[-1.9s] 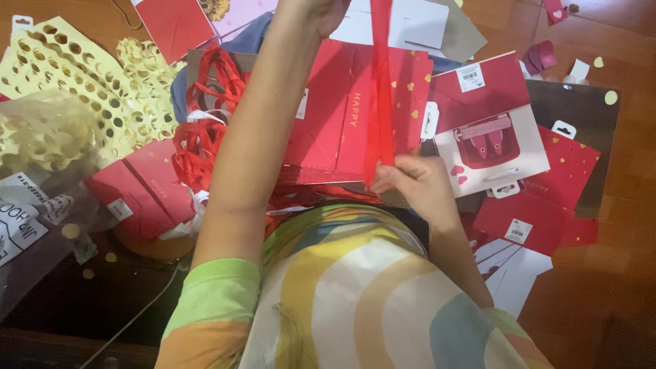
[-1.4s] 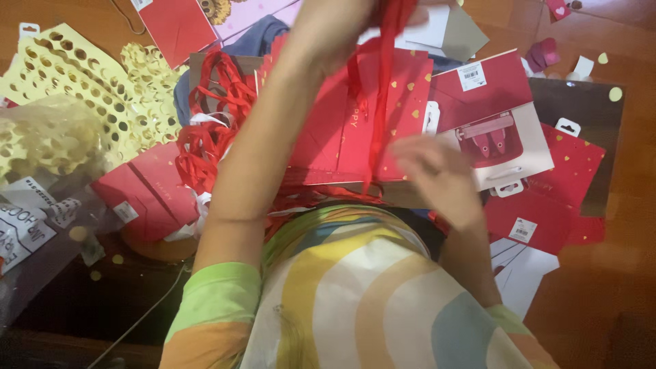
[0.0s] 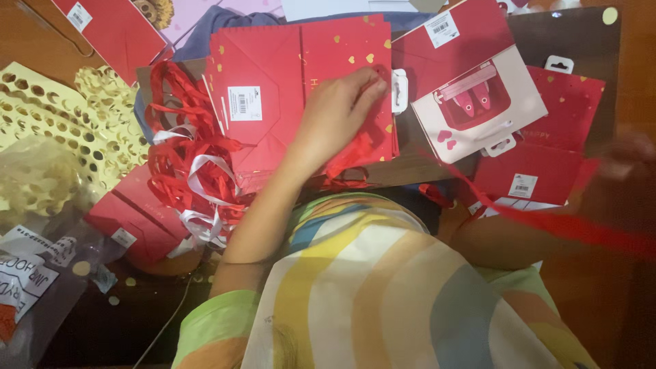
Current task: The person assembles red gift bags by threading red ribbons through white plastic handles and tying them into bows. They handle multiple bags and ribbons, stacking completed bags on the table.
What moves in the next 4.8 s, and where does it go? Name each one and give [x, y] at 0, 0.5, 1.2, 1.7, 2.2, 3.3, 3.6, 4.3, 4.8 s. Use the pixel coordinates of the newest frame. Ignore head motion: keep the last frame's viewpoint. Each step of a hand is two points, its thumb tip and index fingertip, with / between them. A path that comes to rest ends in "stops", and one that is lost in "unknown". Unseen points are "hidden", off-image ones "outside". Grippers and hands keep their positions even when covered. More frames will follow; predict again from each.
red ribbon: [543, 220] [421, 150] [413, 138] [408, 134] [367, 123] [354, 99] [357, 100] [368, 87] [371, 66]
red ribbon: [351, 154] [358, 138] [369, 117] [299, 147] stops
left hand: [385, 86]/[377, 87] [398, 126]/[371, 90] [382, 131]/[361, 101] [355, 109]/[355, 96] [354, 110]/[357, 93] [338, 95]/[336, 88] [320, 83]/[306, 59] [369, 60]/[354, 62] [357, 28]/outside
right hand: [577, 147]/[582, 135] [405, 89]/[412, 78] [406, 96]/[413, 85] [403, 86]/[408, 75] [370, 113]/[373, 108] [387, 96]/[383, 91] [392, 96]/[385, 91] [388, 102]/[385, 97] [388, 103]/[393, 71]

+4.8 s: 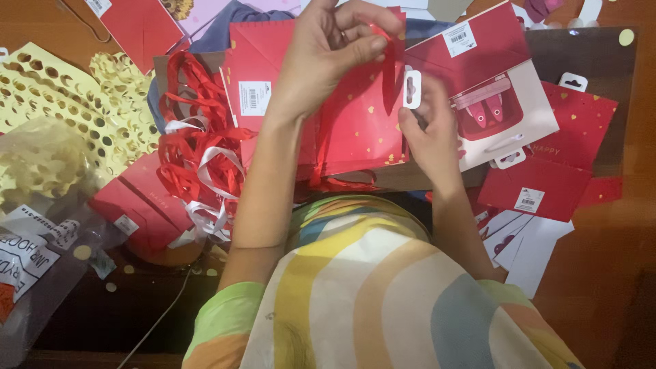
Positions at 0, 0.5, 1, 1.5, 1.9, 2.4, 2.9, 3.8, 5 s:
red ribbon: [391, 74] [384, 87] [366, 109] [364, 112] [363, 111] [365, 111] [364, 112] [388, 91] [337, 95]
left hand: [384, 36]/outside [376, 29]/[379, 11] [375, 70]/[376, 51] [381, 75]/[383, 65] [372, 71]/[359, 54] [367, 73]/[348, 48] [362, 43]/[367, 42] [379, 83]/[377, 61] [384, 122]/[374, 99]
right hand: [403, 112]/[412, 80] [398, 117]/[393, 116] [402, 100]/[407, 62] [402, 100]/[404, 64] [401, 100]/[403, 64] [396, 107]/[389, 79] [388, 83]/[390, 69] [451, 44]/[450, 46] [393, 149]/[390, 142]

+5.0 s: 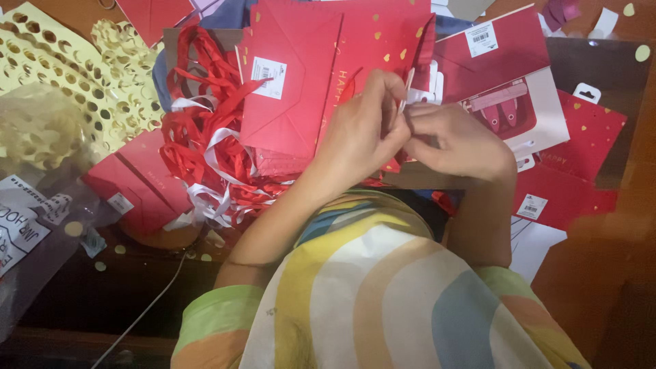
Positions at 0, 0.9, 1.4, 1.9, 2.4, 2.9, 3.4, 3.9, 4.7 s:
red Valentine's gift bag with gold hearts: [330, 80] [315, 77] [321, 81] [323, 83] [371, 61] [385, 77] [328, 88] [319, 91] [319, 91]
red ribbon: [351, 87] [387, 93] [385, 101] [385, 100] [462, 73] hidden hidden hidden hidden
red ribbon: [335, 143] [335, 143] [335, 143] [335, 143] [335, 143] [348, 131] [361, 72] [385, 83] [405, 85]
left hand: [404, 118]/[397, 93] [388, 128]/[374, 108] [326, 119]/[310, 98] [317, 150]/[301, 148] [335, 197]/[326, 186] [358, 222]/[321, 203] [382, 121]/[366, 111] [391, 122]/[392, 125] [391, 118]/[386, 106]
right hand: [407, 146]/[404, 139] [442, 104]/[432, 75] [426, 98]/[396, 71] [420, 113]/[390, 96] [477, 73]/[469, 68] [509, 71]/[511, 69] [450, 69]/[455, 43] [407, 88]/[404, 55] [407, 98]/[409, 61]

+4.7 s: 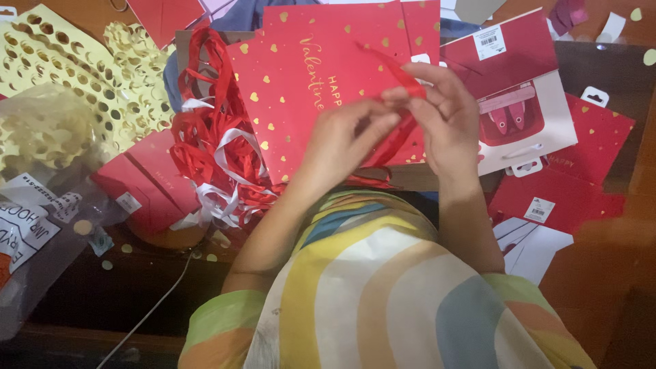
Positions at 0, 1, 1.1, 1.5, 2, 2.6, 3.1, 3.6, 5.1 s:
red Valentine's gift bag with gold hearts: [323, 94] [323, 94] [323, 94] [323, 94] [317, 91] [312, 90] [311, 91] [312, 87] [321, 84]
red ribbon: [410, 90] [387, 114] [390, 122] [452, 155] [433, 173] [411, 174] [406, 173] [392, 127] [368, 83]
left hand: [396, 122]/[392, 110] [381, 99]/[390, 119] [388, 106]/[388, 129] [436, 158]/[435, 177] [413, 113]/[391, 89] [387, 113]/[380, 87] [379, 114]/[378, 90] [376, 103]/[382, 83] [326, 49]/[334, 48]
right hand: [412, 103]/[415, 66] [440, 93]/[411, 82] [436, 86]/[413, 75] [566, 90]/[545, 82] [446, 72]/[441, 60] [408, 92]/[405, 79] [399, 107]/[404, 99] [400, 108]/[405, 102] [402, 102]/[395, 85]

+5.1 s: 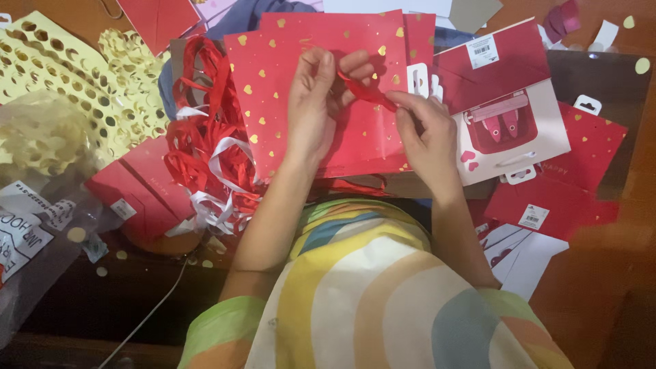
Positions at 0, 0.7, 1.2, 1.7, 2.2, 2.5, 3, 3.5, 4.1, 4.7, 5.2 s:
red Valentine's gift bag with gold hearts: [320, 94] [322, 96] [325, 98] [324, 95] [325, 95] [325, 93] [325, 94] [319, 93] [308, 98] stops
red ribbon: [367, 92] [373, 82] [374, 107] [373, 120] [383, 113] [397, 106] [386, 114] [368, 118] [360, 134] [356, 128] [355, 98]
left hand: [325, 59]/[332, 58] [352, 80]/[343, 37] [373, 90]/[374, 78] [388, 67]/[384, 55] [372, 65]/[393, 63] [376, 85]/[391, 62] [369, 81]/[378, 69] [375, 70]/[379, 58] [370, 81]/[361, 84] [371, 70]/[368, 80] [357, 113]/[356, 93]
right hand: [400, 111]/[393, 94] [397, 102]/[401, 104] [389, 106]/[397, 107] [380, 144]/[384, 101] [380, 134]/[392, 97] [383, 127]/[396, 103] [383, 124]/[391, 98] [409, 94]/[427, 47] [392, 99]/[392, 60] [387, 85]/[383, 70] [387, 78]/[386, 67]

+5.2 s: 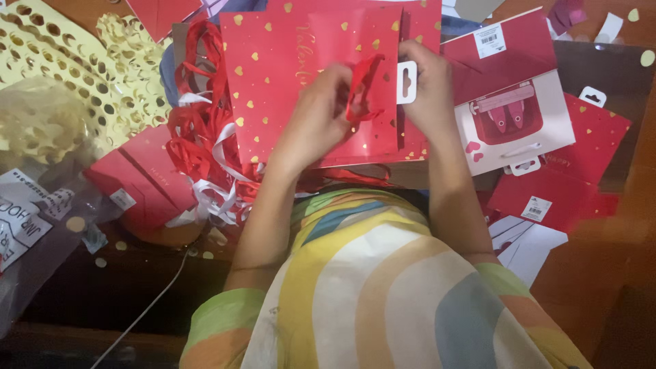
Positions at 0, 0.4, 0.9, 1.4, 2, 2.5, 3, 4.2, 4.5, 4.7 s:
red Valentine's gift bag with gold hearts: [312, 88] [314, 88] [311, 88] [314, 92] [313, 91] [313, 92] [313, 91] [343, 81] [322, 67] [334, 68]
red ribbon: [359, 90] [374, 84] [362, 86] [369, 93] [380, 82] [397, 65] [403, 52] [389, 66] [384, 71] [394, 68]
left hand: [361, 105]/[361, 85] [387, 120]/[378, 107] [390, 135]/[374, 102] [388, 132]/[379, 104] [390, 108]/[368, 111] [383, 87]/[371, 108] [385, 108]/[366, 100] [402, 150]/[404, 127] [381, 121]/[377, 98] [394, 117]/[391, 93]
right hand: [391, 71]/[391, 59] [393, 70]/[395, 60] [391, 75]/[391, 62] [407, 61]/[407, 56] [441, 38]/[438, 35] [459, 38]/[453, 34] [471, 38]/[466, 31] [380, 152]/[380, 128] [430, 124]/[436, 107] [444, 112]/[456, 96]

